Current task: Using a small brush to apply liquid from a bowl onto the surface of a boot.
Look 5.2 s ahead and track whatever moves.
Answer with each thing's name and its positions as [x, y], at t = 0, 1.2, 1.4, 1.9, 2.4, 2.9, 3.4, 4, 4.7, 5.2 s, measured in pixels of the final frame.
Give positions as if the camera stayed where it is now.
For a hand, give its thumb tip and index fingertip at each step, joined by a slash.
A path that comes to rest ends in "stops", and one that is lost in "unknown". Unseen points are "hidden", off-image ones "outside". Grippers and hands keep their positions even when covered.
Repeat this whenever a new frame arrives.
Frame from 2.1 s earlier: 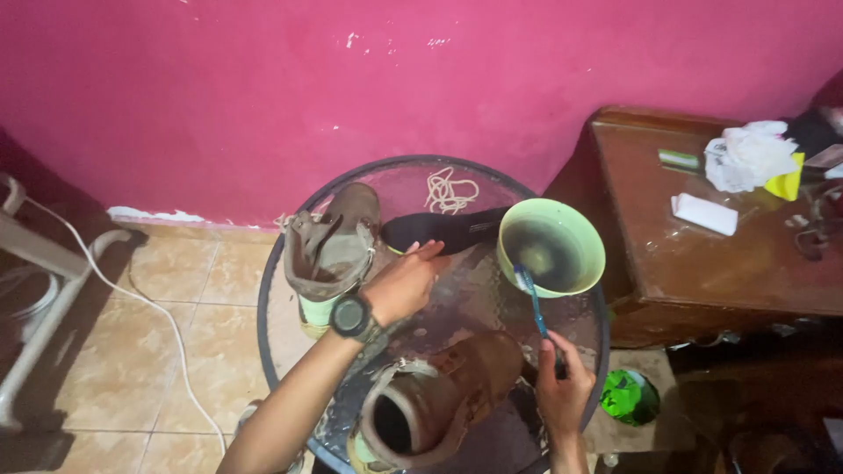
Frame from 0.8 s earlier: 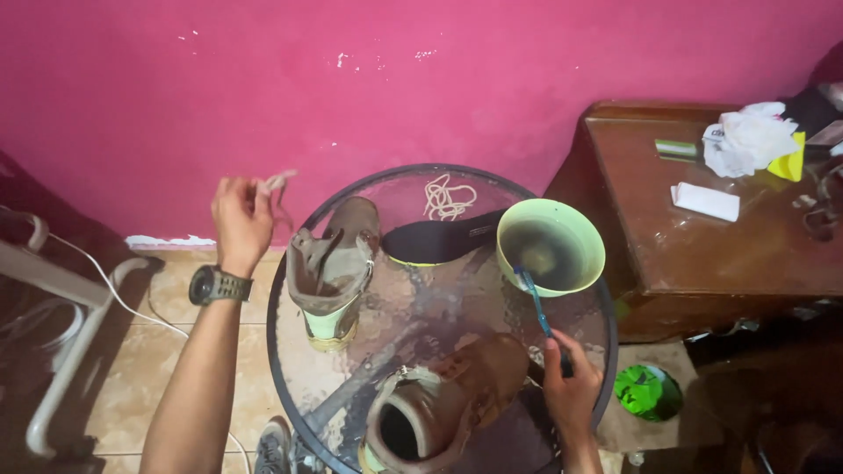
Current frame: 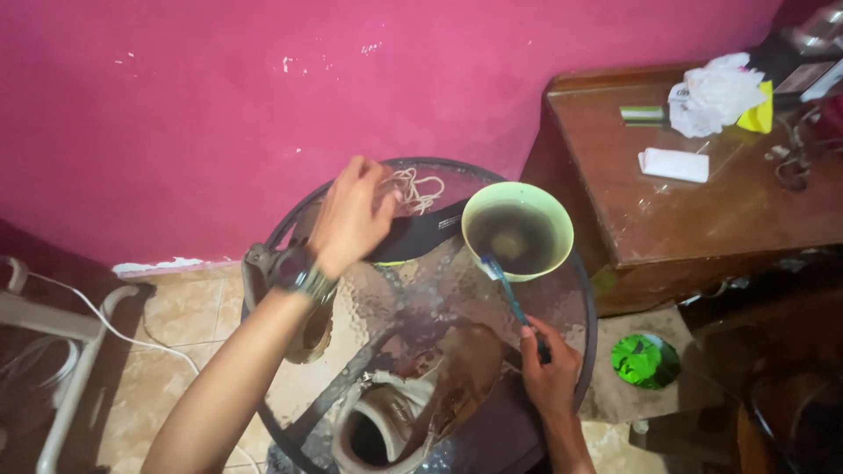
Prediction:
blue toothbrush: [514, 303] [541, 263] [547, 259] [553, 264] [551, 275] [554, 273] [556, 277] [545, 300] [564, 281] [581, 267]
brown boot with pale green heel: [424, 392] [430, 361] [430, 357] [426, 356] [422, 361] [420, 361] [412, 355] [432, 371] [441, 362] [443, 360]
left hand: [393, 193]/[390, 176] [384, 420]/[391, 386] [406, 428]/[393, 392] [415, 427]/[399, 408] [410, 427]/[387, 403] [411, 428]/[330, 331] [384, 364]/[335, 321] [394, 376]/[352, 323] [385, 387]/[372, 344] [388, 389]/[348, 343]
right hand: [528, 331]/[528, 319] [555, 290]/[557, 276] [560, 289]/[561, 274] [566, 300]/[566, 284] [565, 306]/[566, 288] [564, 306]/[565, 291] [566, 312]/[566, 294] [558, 334]/[555, 315] [570, 317]/[574, 299] [587, 308]/[595, 289]

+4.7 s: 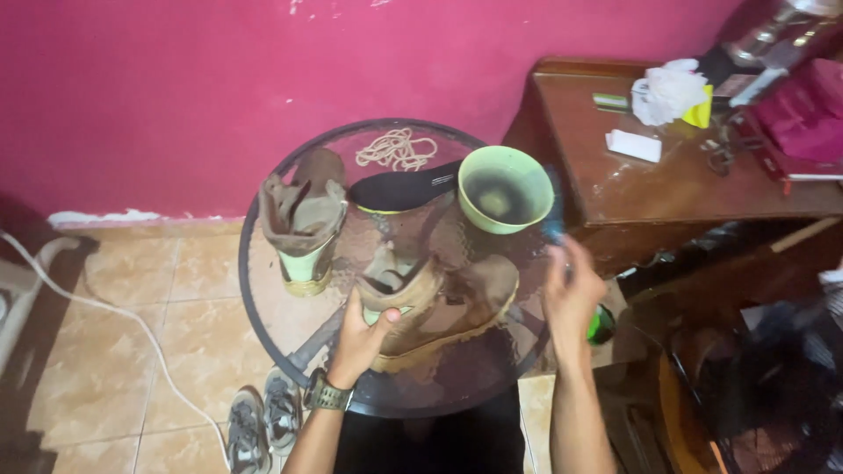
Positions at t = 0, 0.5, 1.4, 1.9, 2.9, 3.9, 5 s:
blue toothbrush: [555, 221] [575, 204] [410, 301] [412, 300] [390, 312] [415, 304] [443, 292]
left hand: [395, 308]/[377, 276] [397, 310]/[352, 277] [392, 303]/[383, 279] [392, 303]/[378, 277] [401, 321]/[384, 288] [408, 320]/[389, 294] [400, 307]/[384, 277]
right hand: [557, 251]/[561, 237] [577, 238]/[584, 223] [438, 338]/[436, 317] [444, 339]/[442, 315] [440, 344]/[421, 319] [452, 335]/[445, 316] [469, 331]/[467, 311]

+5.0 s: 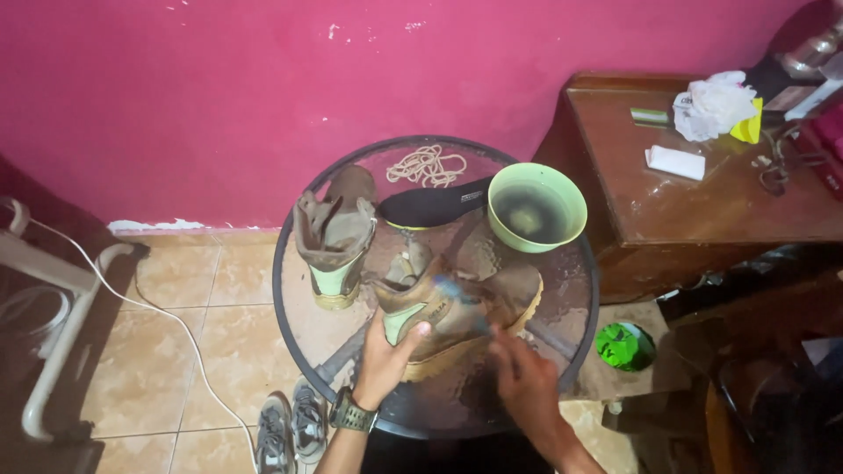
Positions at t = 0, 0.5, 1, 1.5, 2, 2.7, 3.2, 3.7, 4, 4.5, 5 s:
blue toothbrush: [470, 309] [470, 312] [467, 304] [481, 305] [478, 306] [483, 302] [479, 297] [483, 313] [469, 334] [462, 330] [549, 219]
left hand: [426, 323]/[411, 292] [430, 321]/[412, 285] [434, 320]/[410, 285] [438, 329]/[413, 291] [437, 331]/[389, 276] [449, 327]/[406, 298] [447, 323]/[403, 296] [436, 320]/[410, 302] [420, 296]/[402, 302] [411, 288]/[401, 277] [413, 299]/[398, 274]
right hand: [495, 351]/[494, 330] [490, 356]/[491, 333] [484, 347]/[483, 327] [501, 341]/[497, 331] [498, 332]/[493, 339] [500, 329]/[495, 330] [497, 324]/[492, 325] [497, 343]/[494, 339] [486, 365]/[487, 350] [482, 361]/[484, 343] [566, 231]/[566, 234]

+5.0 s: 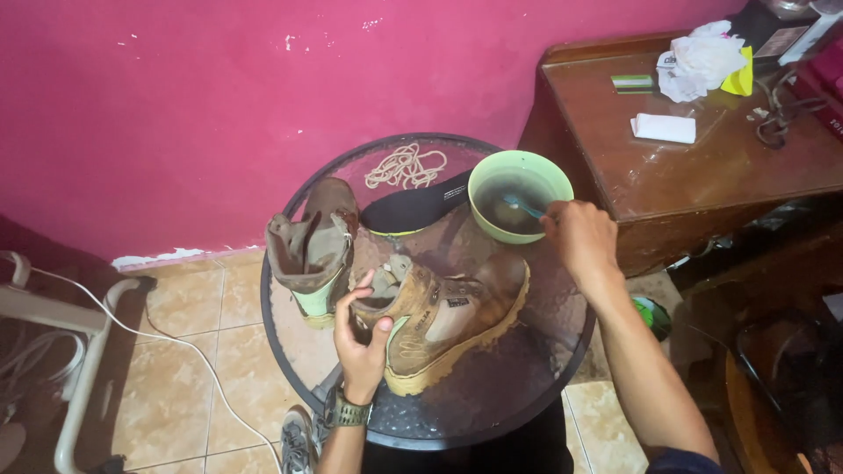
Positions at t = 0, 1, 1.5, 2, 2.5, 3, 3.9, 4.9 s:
blue toothbrush: [529, 211] [562, 210] [576, 210] [569, 222] [478, 321] [556, 230] [422, 356] [417, 384]
left hand: [388, 319]/[373, 293] [384, 315]/[373, 291] [376, 315]/[375, 290] [370, 313]/[373, 295] [370, 314]/[375, 294] [369, 317]/[374, 300] [364, 310]/[372, 307] [368, 315]/[372, 311]
right hand: [548, 221]/[549, 224] [573, 236]/[574, 227] [589, 241]/[589, 233] [582, 249]/[584, 243] [504, 353]/[500, 330] [570, 252]/[570, 239] [471, 380]/[444, 365] [479, 405]/[437, 383]

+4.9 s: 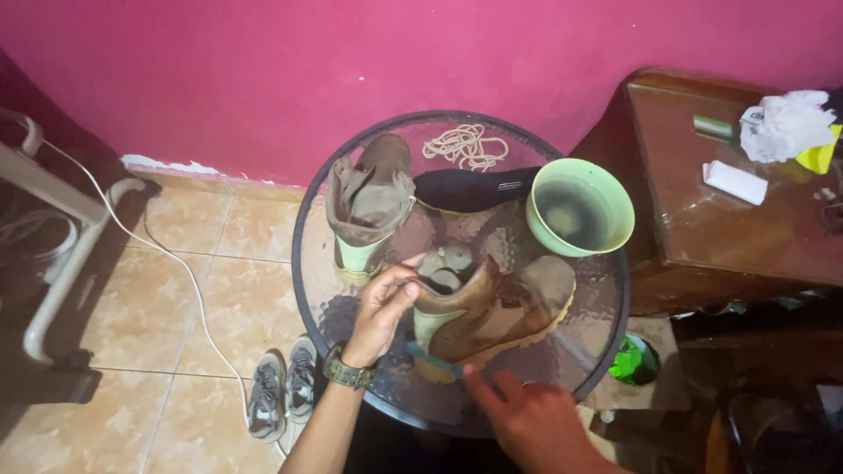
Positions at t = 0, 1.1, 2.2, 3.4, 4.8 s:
blue toothbrush: [447, 366] [475, 332] [505, 305] [461, 315] [506, 332]
brown boot with pale green heel: [485, 309] [479, 301] [478, 301] [472, 295] [507, 313]
left hand: [417, 285]/[421, 282] [420, 282]/[419, 276] [429, 287]/[419, 269] [424, 267]/[427, 251] [485, 309]/[467, 314]
right hand: [504, 403]/[469, 371] [500, 365]/[494, 350] [519, 342]/[521, 324] [484, 352]/[481, 337] [529, 349]/[528, 338]

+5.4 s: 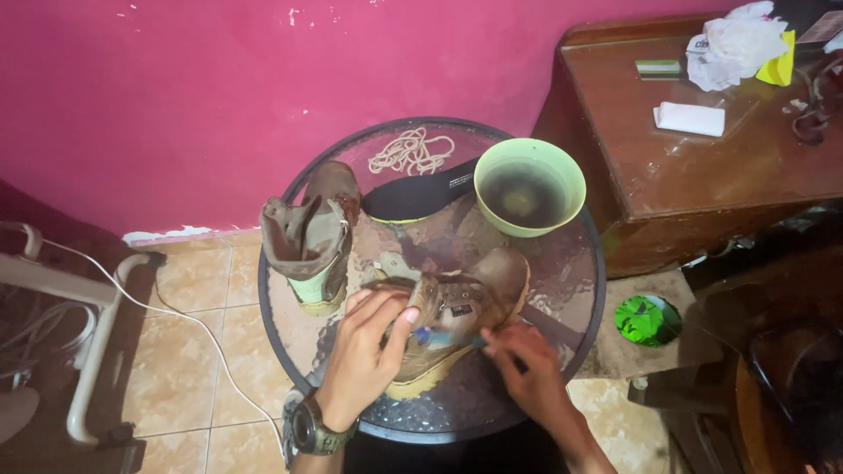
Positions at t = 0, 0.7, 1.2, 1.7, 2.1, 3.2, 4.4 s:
blue toothbrush: [458, 338] [478, 326] [483, 343] [481, 344] [496, 336] [493, 340] [506, 323]
right hand: [485, 352]/[482, 343] [492, 353]/[491, 344] [496, 376]/[494, 362] [493, 379]/[494, 364] [507, 369]/[509, 358] [508, 374]/[508, 357] [521, 351]/[521, 342]

